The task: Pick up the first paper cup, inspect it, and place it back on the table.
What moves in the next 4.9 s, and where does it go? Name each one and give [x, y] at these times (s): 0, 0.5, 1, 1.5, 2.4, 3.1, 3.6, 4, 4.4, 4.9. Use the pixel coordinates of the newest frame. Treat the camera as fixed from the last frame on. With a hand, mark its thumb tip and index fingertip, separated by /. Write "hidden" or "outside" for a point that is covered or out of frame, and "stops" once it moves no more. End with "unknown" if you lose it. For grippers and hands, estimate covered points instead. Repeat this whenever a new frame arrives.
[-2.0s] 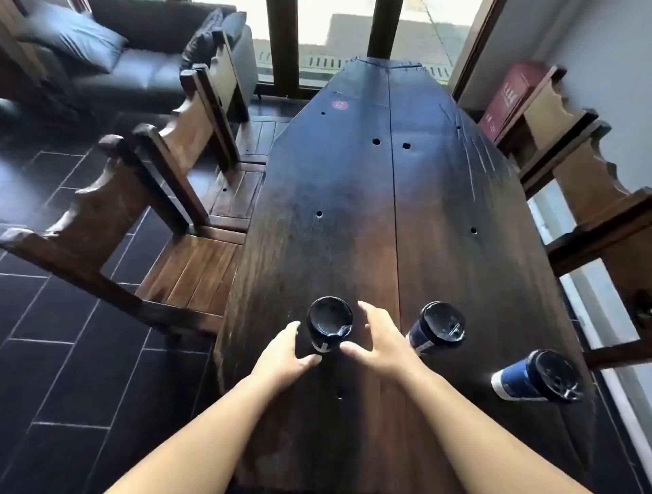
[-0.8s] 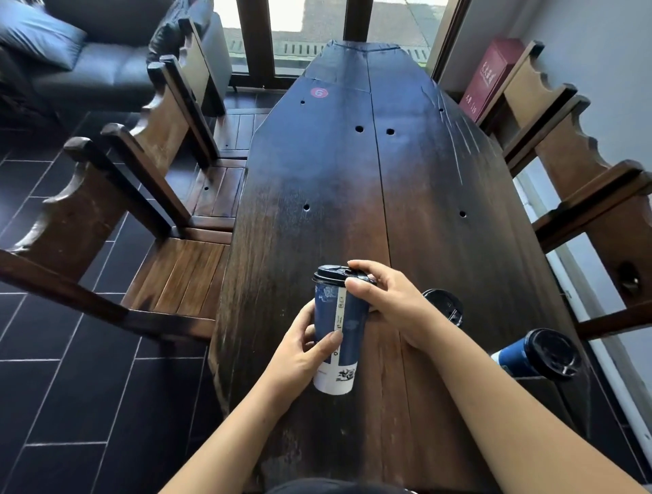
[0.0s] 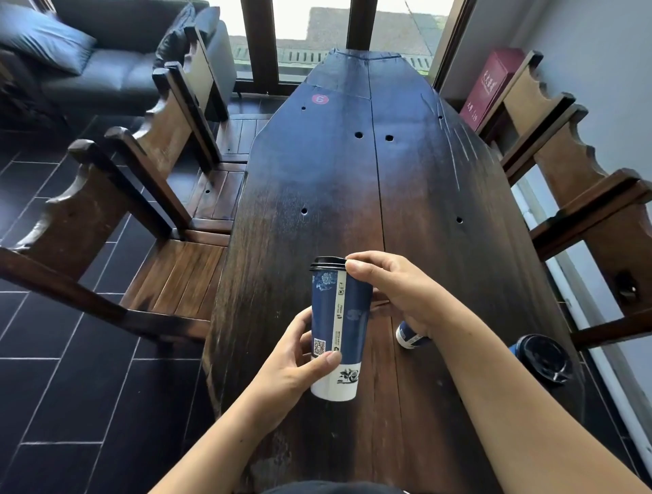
blue paper cup with black lid: [339, 328] [338, 327] [343, 323] [338, 310] [329, 324] [328, 324] [333, 312] [342, 302] [353, 315] [350, 321]
left hand: [347, 354]/[332, 306] [342, 346]/[334, 308] [344, 347]/[340, 316] [344, 331]/[333, 301] [334, 338]/[328, 318] [335, 336]/[329, 319] [338, 335]/[334, 302] [346, 308]/[340, 282] [357, 311]/[351, 284] [355, 315]/[347, 288]
right hand: [347, 262]/[342, 264] [343, 279]/[350, 263] [345, 321]/[355, 286] [340, 329]/[348, 287] [307, 288]/[324, 294] [312, 287]/[326, 298] [325, 261]/[329, 266] [353, 256]/[354, 239] [371, 244]/[368, 232] [368, 249]/[369, 229]

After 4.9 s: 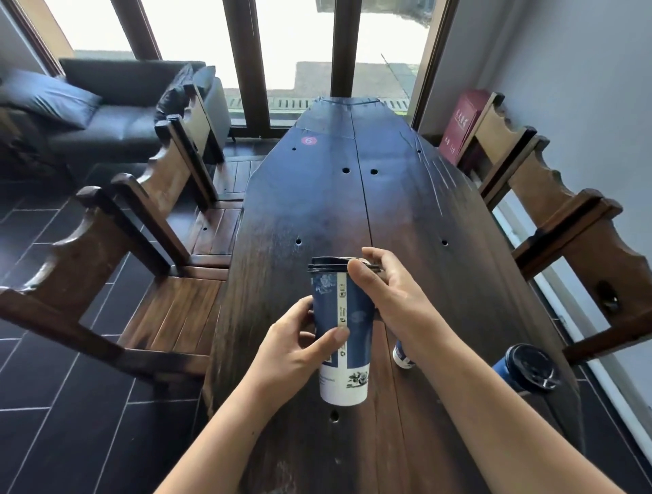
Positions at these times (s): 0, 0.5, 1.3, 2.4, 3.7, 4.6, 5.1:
blue paper cup with black lid: [343, 330] [334, 316] [364, 326] [367, 319] [370, 323] [372, 331] [371, 322]
left hand: [347, 324]/[340, 303] [338, 319]/[327, 305] [312, 329]/[317, 296] [323, 355]/[313, 294] [320, 347]/[316, 294] [317, 323]/[335, 307] [323, 348]/[321, 293]
right hand: [354, 263]/[356, 249] [380, 338]/[377, 316] [413, 303]/[407, 295] [422, 308]/[418, 289] [433, 312]/[419, 269] [425, 331]/[419, 278] [446, 313]/[433, 272]

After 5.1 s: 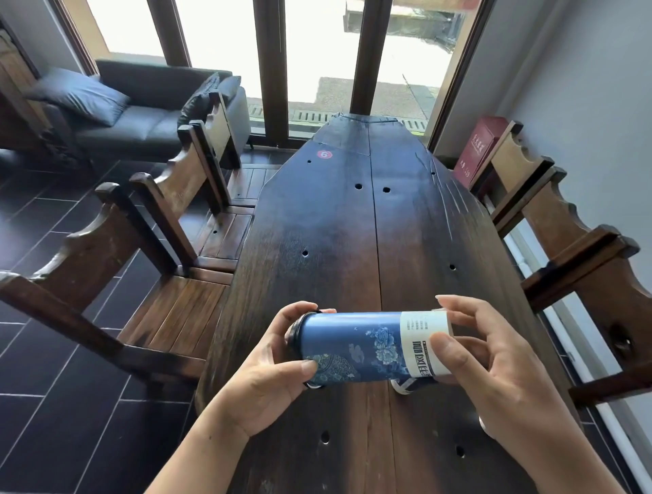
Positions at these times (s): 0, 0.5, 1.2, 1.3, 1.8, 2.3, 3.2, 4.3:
blue paper cup with black lid: [370, 347] [372, 350] [366, 349] [367, 349] [372, 344] [379, 358] [373, 349] [316, 313]
left hand: [318, 369]/[322, 312] [309, 335]/[326, 307] [322, 358]/[323, 314] [323, 363]/[321, 317] [316, 341]/[320, 301] [324, 349]/[328, 314] [360, 341]/[345, 295] [309, 337]/[304, 304]
right hand: [447, 348]/[437, 302] [422, 358]/[427, 312] [438, 354]/[424, 305] [439, 352]/[424, 307] [424, 350]/[425, 315] [444, 360]/[425, 316] [378, 398]/[375, 342] [323, 332]/[323, 313]

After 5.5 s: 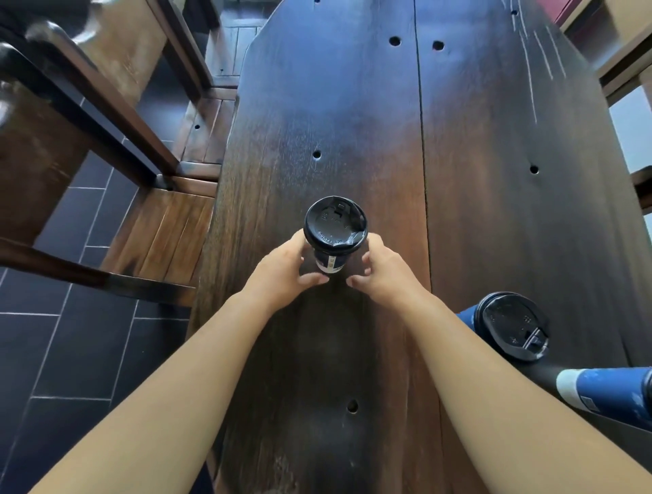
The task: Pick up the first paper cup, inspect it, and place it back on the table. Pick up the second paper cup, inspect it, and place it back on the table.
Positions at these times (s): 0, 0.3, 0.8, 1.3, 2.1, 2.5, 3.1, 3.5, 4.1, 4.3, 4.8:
blue paper cup with black lid: [501, 326] [501, 326] [501, 326] [501, 326] [522, 328] [576, 378] outside outside [479, 391] [451, 363] [443, 355]
left hand: [327, 279]/[317, 234] [320, 306]/[298, 256] [330, 340]/[321, 299] [470, 354]/[460, 314] [527, 359]/[512, 308] [612, 405]/[538, 306] unknown
right hand: [348, 280]/[359, 241] [350, 299]/[365, 266] [399, 328]/[408, 288] [589, 355]/[603, 303] [523, 343]/[541, 278] [642, 341]/[606, 258] unknown

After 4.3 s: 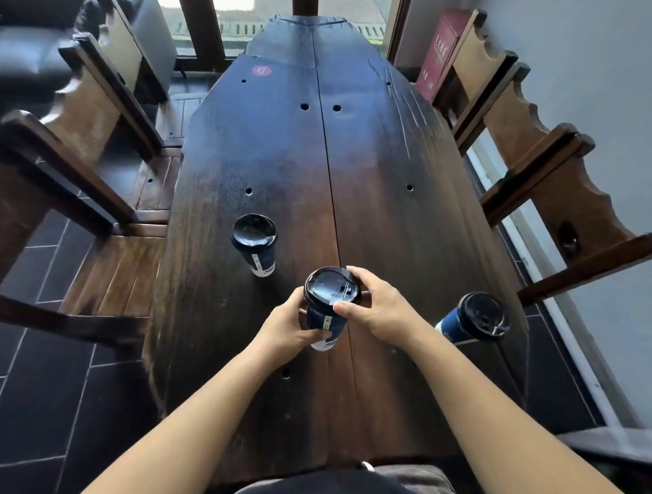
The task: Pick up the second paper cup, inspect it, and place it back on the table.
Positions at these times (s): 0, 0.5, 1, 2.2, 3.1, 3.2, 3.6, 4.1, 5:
blue paper cup with black lid: [329, 308] [335, 312] [329, 324] [329, 325] [314, 316] [310, 316] [303, 285] [277, 256] [325, 285]
left hand: [329, 335]/[323, 292] [339, 342]/[330, 302] [337, 342]/[330, 308] [340, 348]/[335, 306] [315, 308]/[316, 280] [310, 309]/[311, 279] [301, 290]/[301, 257] [278, 277]/[282, 246] [265, 291]/[285, 257]
right hand: [335, 308]/[340, 272] [341, 328]/[346, 291] [308, 292]/[323, 287] [313, 285]/[328, 295] [326, 214]/[323, 214] [322, 213]/[318, 213] [341, 227]/[333, 209] [335, 289]/[347, 252] [377, 248]/[384, 214]

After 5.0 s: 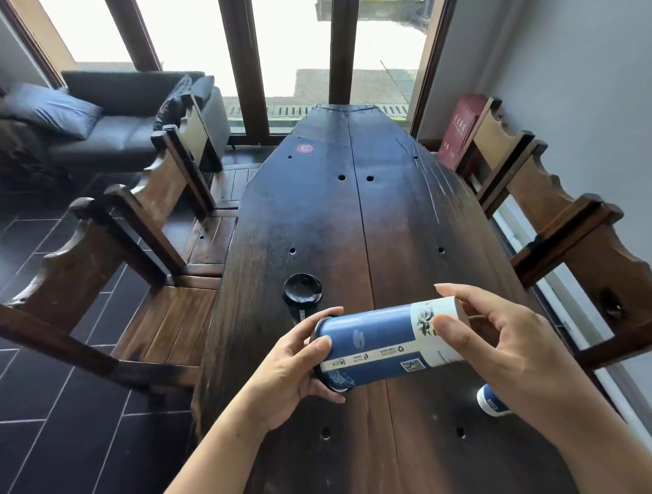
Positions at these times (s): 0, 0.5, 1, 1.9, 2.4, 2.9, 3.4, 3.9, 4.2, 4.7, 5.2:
left hand: [338, 345]/[345, 315] [344, 365]/[329, 313] [324, 327]/[336, 303] [341, 371]/[326, 312] [333, 338]/[346, 321] [338, 357]/[332, 312] [335, 358]/[330, 307] [332, 336]/[348, 322] [332, 351]/[335, 309] [332, 360]/[328, 298] [335, 342]/[336, 304]
right hand: [437, 314]/[435, 283] [448, 313]/[427, 290] [419, 328]/[413, 306] [447, 333]/[428, 299] [431, 357]/[420, 311] [448, 333]/[430, 291] [442, 337]/[426, 304] [423, 361]/[413, 311] [442, 360]/[422, 294] [446, 349]/[430, 301] [445, 358]/[426, 310]

